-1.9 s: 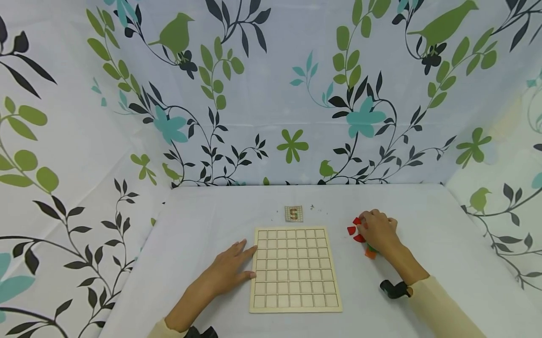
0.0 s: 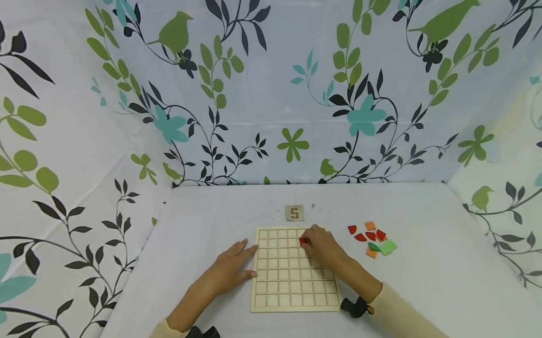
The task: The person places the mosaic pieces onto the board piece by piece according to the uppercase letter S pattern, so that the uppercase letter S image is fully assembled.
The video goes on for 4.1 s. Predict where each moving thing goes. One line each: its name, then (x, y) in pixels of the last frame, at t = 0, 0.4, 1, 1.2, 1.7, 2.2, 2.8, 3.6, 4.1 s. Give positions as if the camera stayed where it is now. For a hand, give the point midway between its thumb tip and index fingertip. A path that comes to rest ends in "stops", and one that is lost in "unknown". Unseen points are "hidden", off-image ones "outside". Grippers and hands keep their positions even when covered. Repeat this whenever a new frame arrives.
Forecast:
orange square mosaic piece: (370, 225) (370, 225) (370, 225) (370, 225) (367, 221) (366, 221) (354, 216) (307, 227) (292, 241)
right hand: (297, 243) (296, 245) (339, 220) (358, 219) (362, 220) (359, 219) (346, 215) (300, 227) (286, 243)

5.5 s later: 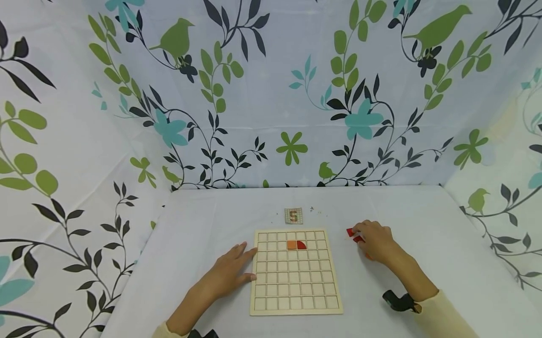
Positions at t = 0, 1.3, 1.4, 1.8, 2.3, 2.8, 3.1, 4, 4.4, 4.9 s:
red quarter-circle mosaic piece: (358, 239) (344, 243) (343, 242) (335, 233) (307, 229) (283, 244) stops
right hand: (348, 237) (340, 242) (338, 242) (331, 234) (302, 231) (278, 244) (277, 247) (277, 248) (295, 240) (364, 232)

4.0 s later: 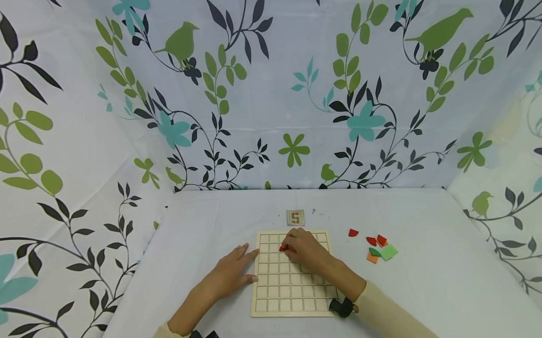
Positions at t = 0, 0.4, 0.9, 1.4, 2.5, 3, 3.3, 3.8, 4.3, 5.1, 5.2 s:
light green square mosaic piece: (391, 250) (391, 250) (392, 249) (393, 247) (397, 246) (400, 245) (399, 245) (397, 244) (389, 231) (324, 231) (316, 235)
right hand: (279, 249) (297, 242) (366, 234) (388, 246) (390, 244) (392, 244) (392, 244) (391, 244) (382, 232) (318, 232) (309, 236)

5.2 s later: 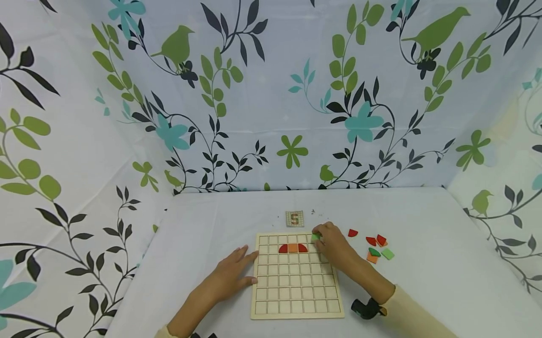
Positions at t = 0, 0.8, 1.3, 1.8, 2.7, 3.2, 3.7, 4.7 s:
light green square mosaic piece: (315, 238) (284, 257) stops
red quarter-circle mosaic piece: (352, 233) (352, 233) (352, 233) (352, 233) (348, 233) (348, 233) (343, 230) (291, 257)
right hand: (308, 238) (278, 263) (279, 262) (293, 253) (344, 235) (343, 235) (338, 233) (287, 258)

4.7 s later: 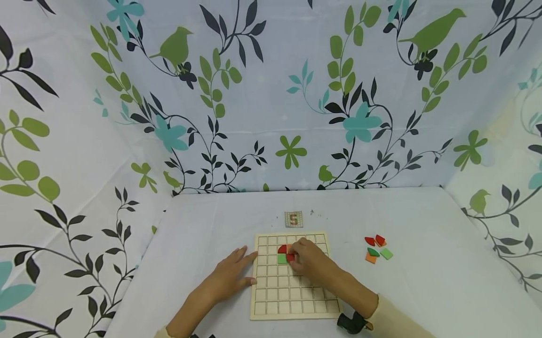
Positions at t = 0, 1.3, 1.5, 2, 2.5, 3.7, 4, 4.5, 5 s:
red quarter-circle mosaic piece: (290, 257) (282, 268) stops
orange square mosaic piece: (370, 258) (370, 258) (370, 258) (370, 258) (371, 256) (355, 253) (351, 250) (337, 244) (301, 258)
right hand: (286, 258) (282, 268) (297, 261) (355, 254) (364, 257) (348, 254) (343, 251) (329, 244) (294, 257)

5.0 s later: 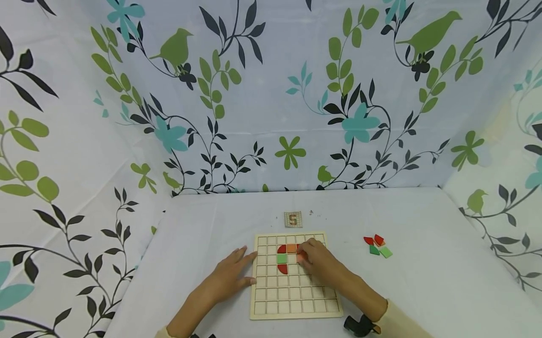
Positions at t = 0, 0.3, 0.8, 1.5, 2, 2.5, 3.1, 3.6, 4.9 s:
orange square mosaic piece: (301, 258) (294, 267) stops
red quarter-circle mosaic piece: (368, 240) (368, 240) (368, 240) (368, 240) (367, 239) (366, 238) (354, 239) (357, 244) (319, 255)
right hand: (293, 257) (287, 267) (286, 271) (290, 269) (345, 241) (360, 241) (350, 238) (348, 244) (311, 257)

